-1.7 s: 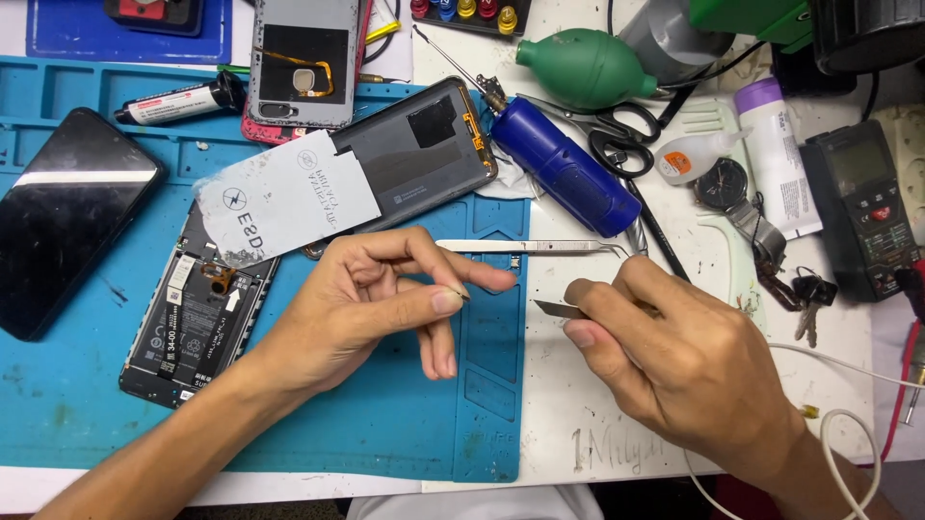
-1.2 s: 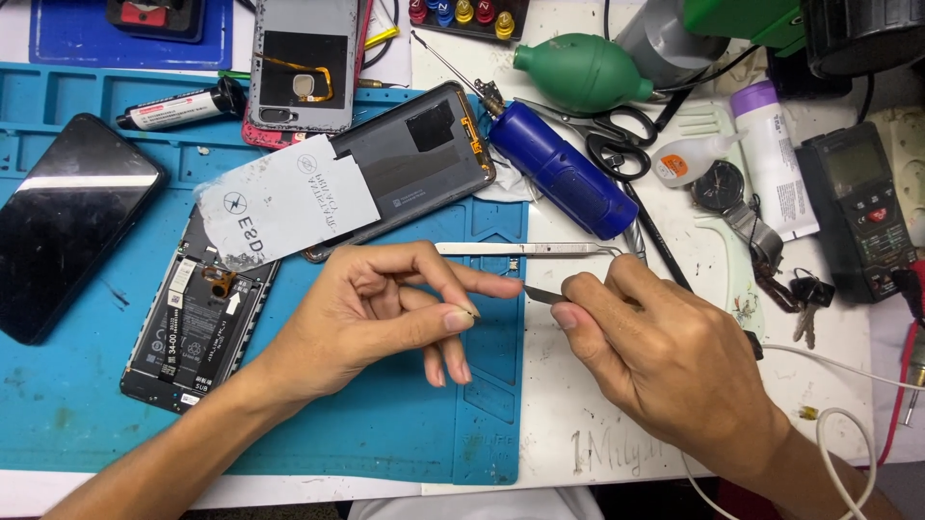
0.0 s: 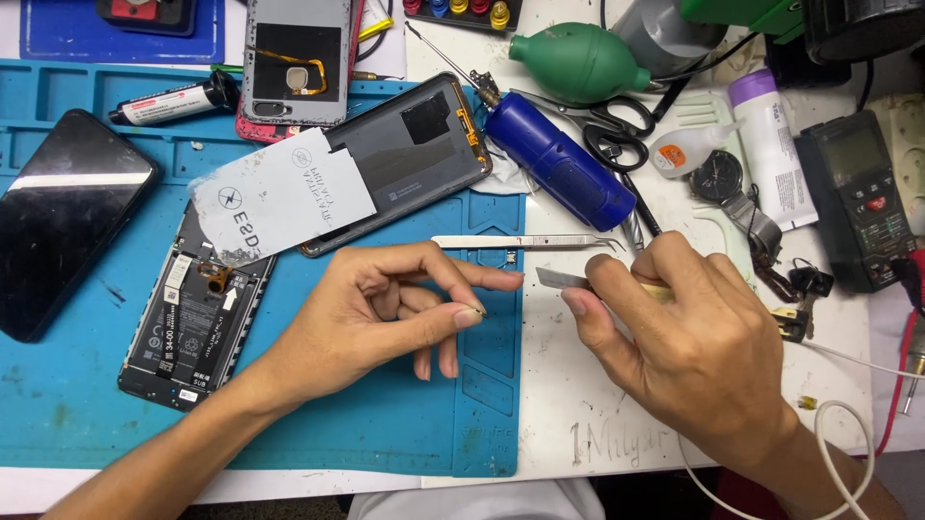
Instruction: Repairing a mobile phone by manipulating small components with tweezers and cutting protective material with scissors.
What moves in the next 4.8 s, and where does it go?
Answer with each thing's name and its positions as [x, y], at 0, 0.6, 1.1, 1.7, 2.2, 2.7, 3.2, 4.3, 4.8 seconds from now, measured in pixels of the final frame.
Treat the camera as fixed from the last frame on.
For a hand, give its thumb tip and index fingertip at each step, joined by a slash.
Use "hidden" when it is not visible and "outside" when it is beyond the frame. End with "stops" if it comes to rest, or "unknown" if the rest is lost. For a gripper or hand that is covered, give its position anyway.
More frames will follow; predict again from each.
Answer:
tiny phone component: [481, 313] [474, 307] [481, 317] [481, 312] [478, 306] [481, 309] [459, 272] [477, 297] [477, 288]
left hand: [473, 310]/[469, 319] [465, 303]/[464, 311] [471, 315]/[470, 323] [471, 308]/[467, 317] [468, 305]/[468, 313] [472, 306]/[468, 315] [448, 278]/[445, 281] [469, 299]/[469, 302] [467, 291]/[467, 293]
right hand: [574, 292]/[602, 291] [561, 297]/[593, 303] [564, 289]/[590, 293] [561, 292]/[596, 298] [561, 295]/[597, 301] [561, 290]/[599, 300] [563, 299]/[592, 309] [551, 295]/[587, 308] [577, 294]/[604, 288]

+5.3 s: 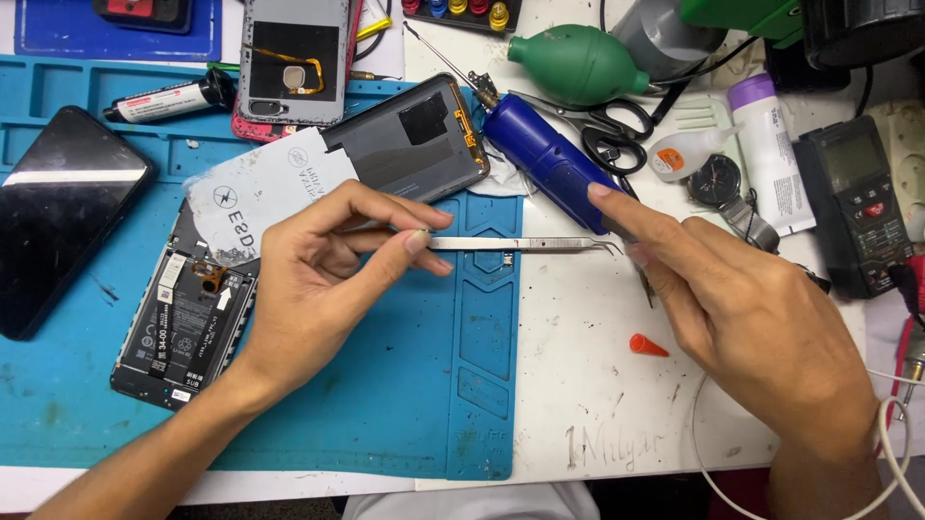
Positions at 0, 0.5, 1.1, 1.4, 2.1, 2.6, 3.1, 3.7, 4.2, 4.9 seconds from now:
utility knife with yellowish handle: [708, 277] [710, 311] [710, 303] [709, 306] [710, 295] stops
white ESD protective sheet: [275, 188] [275, 188] [275, 188] [282, 185] [268, 163] [436, 259] [355, 219] [357, 219] [356, 213] [360, 247]
black-handled scissors: [600, 130] [600, 130] [600, 130] [600, 130] [600, 130] [600, 130] [600, 130] [593, 118] [618, 126] [545, 326]
tiny phone component: [431, 231] [464, 284] [449, 280] [449, 280] hidden hidden hidden hidden hidden hidden
left hand: [418, 238]/[418, 239] [458, 285]/[454, 277] [403, 258]/[399, 248] [317, 224]/[268, 153] [265, 176]/[256, 166] [440, 309]/[452, 304] [408, 254]/[427, 311] [407, 251]/[438, 295] [408, 239]/[439, 290] [436, 295]/[460, 329]
right hand: [641, 263]/[608, 189] [630, 306]/[641, 294] [631, 285]/[622, 281] [623, 293]/[617, 278] [910, 133]/[904, 139] [530, 295]/[530, 306] [647, 155]/[634, 131] [652, 147]/[603, 102] [690, 184]/[619, 88] [488, 393]/[513, 297]

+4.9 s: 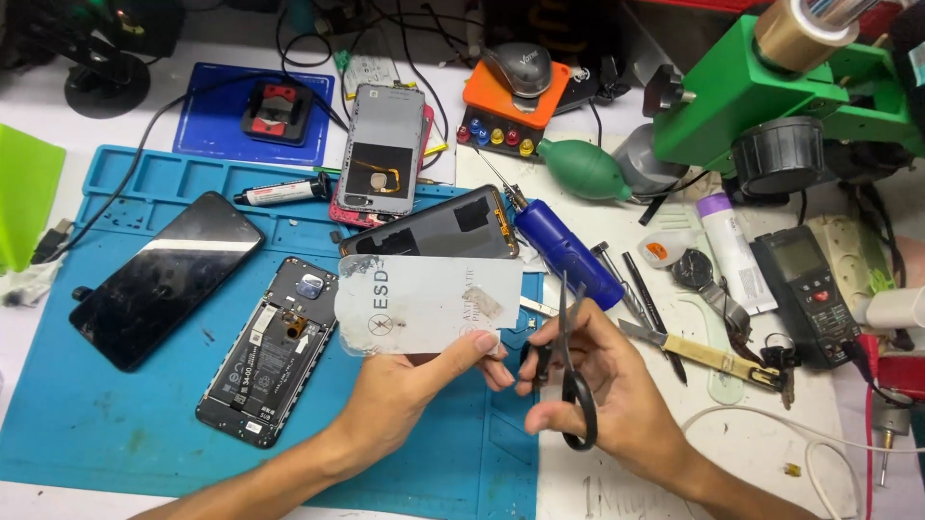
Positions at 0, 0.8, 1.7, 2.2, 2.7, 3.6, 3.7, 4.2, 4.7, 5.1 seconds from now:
white ESD protective sheet: [428, 303] [444, 299] [456, 287] [455, 285] [452, 286] [453, 282] [452, 282] [451, 283] [429, 286] [446, 305]
black-handled scissors: [567, 367] [545, 401] [543, 404] [540, 401] [538, 402] [543, 402] [542, 403] [543, 401] [578, 357] [569, 357]
left hand: [488, 337]/[503, 366] [493, 358]/[505, 341] [497, 364]/[476, 383] [495, 357]/[494, 382] [493, 356]/[469, 382] [498, 352]/[500, 375] [498, 353]/[504, 369] [496, 351]/[506, 370] [488, 342]/[481, 365] [501, 349]/[499, 379]
right hand: [525, 416]/[541, 344] [529, 462]/[523, 392] [518, 460]/[514, 394] [504, 449]/[521, 403] [501, 445]/[519, 405] [510, 458]/[526, 404] [510, 455]/[526, 404] [507, 453]/[527, 405] [529, 379]/[535, 353] [522, 357]/[527, 352]

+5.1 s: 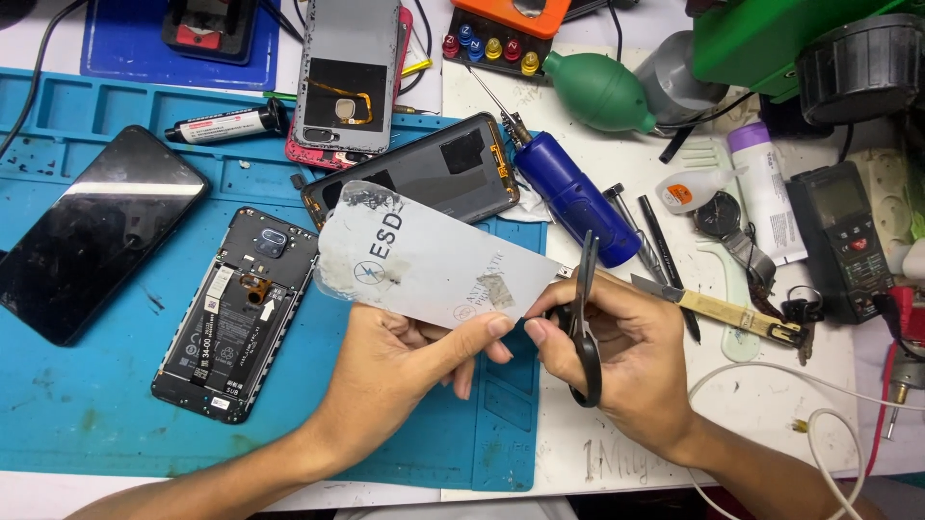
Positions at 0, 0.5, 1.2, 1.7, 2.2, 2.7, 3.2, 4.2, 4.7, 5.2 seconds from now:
white ESD protective sheet: [434, 263] [439, 269] [446, 280] [449, 277] [488, 270] [432, 304] [448, 279] [263, 173] [245, 213] [255, 232]
black-handled scissors: [581, 324] [574, 323] [583, 330] [565, 350] [623, 309] [563, 363] [566, 373] [473, 345] [564, 286] [578, 275]
left hand: [501, 317]/[498, 351] [505, 319]/[507, 347] [513, 322]/[522, 342] [511, 321]/[521, 350] [537, 368]/[520, 365] [508, 348]/[514, 325] [500, 378]/[510, 369] [384, 192]/[358, 167] [402, 208]/[388, 199] [458, 272]/[454, 283]
right hand: [525, 324]/[531, 317] [525, 319]/[537, 320] [534, 324]/[542, 323] [539, 324]/[540, 329] [581, 298]/[593, 292] [531, 350]/[531, 334] [528, 355]/[528, 348] [501, 330]/[479, 330] [522, 308]/[541, 248] [585, 313]/[603, 267]

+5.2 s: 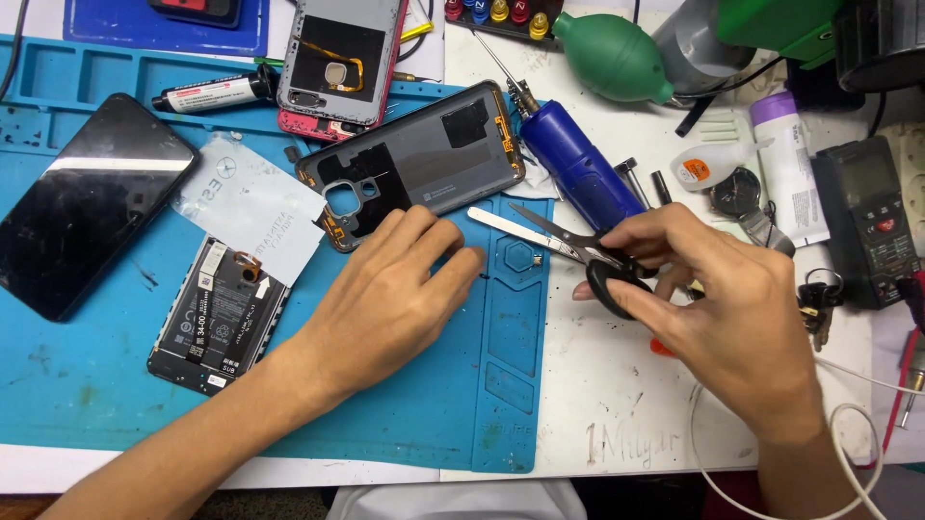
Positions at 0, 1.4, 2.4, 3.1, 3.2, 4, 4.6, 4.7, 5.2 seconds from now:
black-handled scissors: [590, 254] [516, 229] stops
curved metal tweezers: [543, 241] [543, 241] [580, 247] [832, 299] [869, 311] [707, 305] [666, 363] [665, 363] [773, 329]
small glue bottle with orange label: [710, 165] [710, 165] [710, 165] [710, 165] [710, 165] [687, 252] [638, 298] [637, 298] [724, 259]
tiny phone component: hidden [509, 290] [465, 225] [501, 264] [501, 261] [500, 265] stops
left hand: [464, 249]/[460, 261] [500, 287]/[508, 295] [453, 227]/[460, 227] [495, 264]/[491, 267] stops
right hand: [596, 294]/[617, 245] [518, 293]/[527, 287] [584, 267]/[576, 234] [753, 286]/[778, 264] [784, 282]/[789, 266] [685, 271]/[716, 262] [670, 311]/[651, 286] [665, 315]/[653, 288] [730, 266]/[754, 242]

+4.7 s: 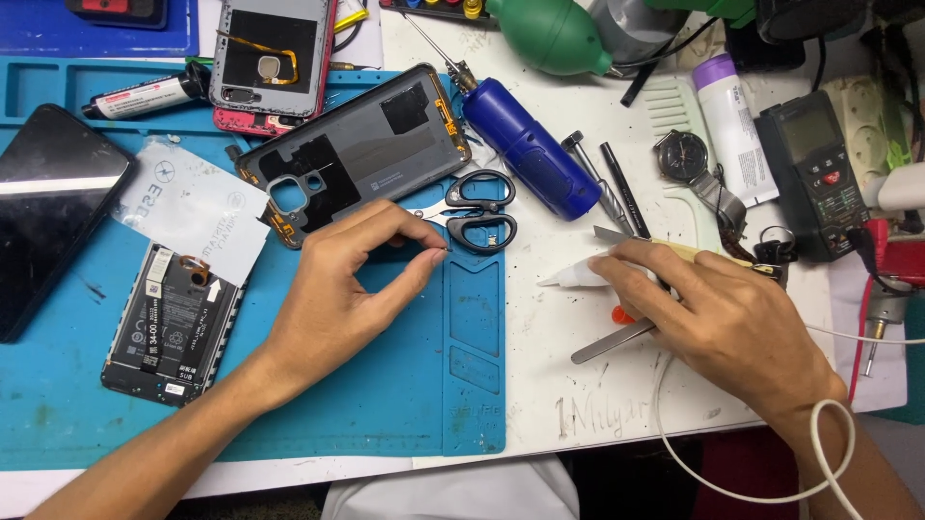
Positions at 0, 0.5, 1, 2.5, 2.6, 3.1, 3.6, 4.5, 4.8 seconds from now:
curved metal tweezers: [624, 334] [720, 289] [698, 150] [638, 357] [636, 356] [557, 394] [516, 358] [514, 358] [608, 340]
small glue bottle with orange label: [590, 272] [666, 224] [650, 136] stops
tiny phone component: [448, 250] [449, 252] [447, 254] [434, 238] [432, 238] [418, 221] stops
left hand: [440, 249]/[437, 253] [442, 254]/[440, 257] [440, 256]/[437, 259] [423, 240]/[426, 242] [423, 240]/[426, 242] [406, 226]/[413, 229] stops
right hand: [620, 286]/[604, 260] [675, 231]/[694, 204] [641, 145]/[679, 129] [581, 325]/[597, 317] [580, 323]/[596, 316] [503, 361]/[500, 349] [465, 342]/[467, 325] [464, 341]/[464, 327] [534, 322]/[534, 313]

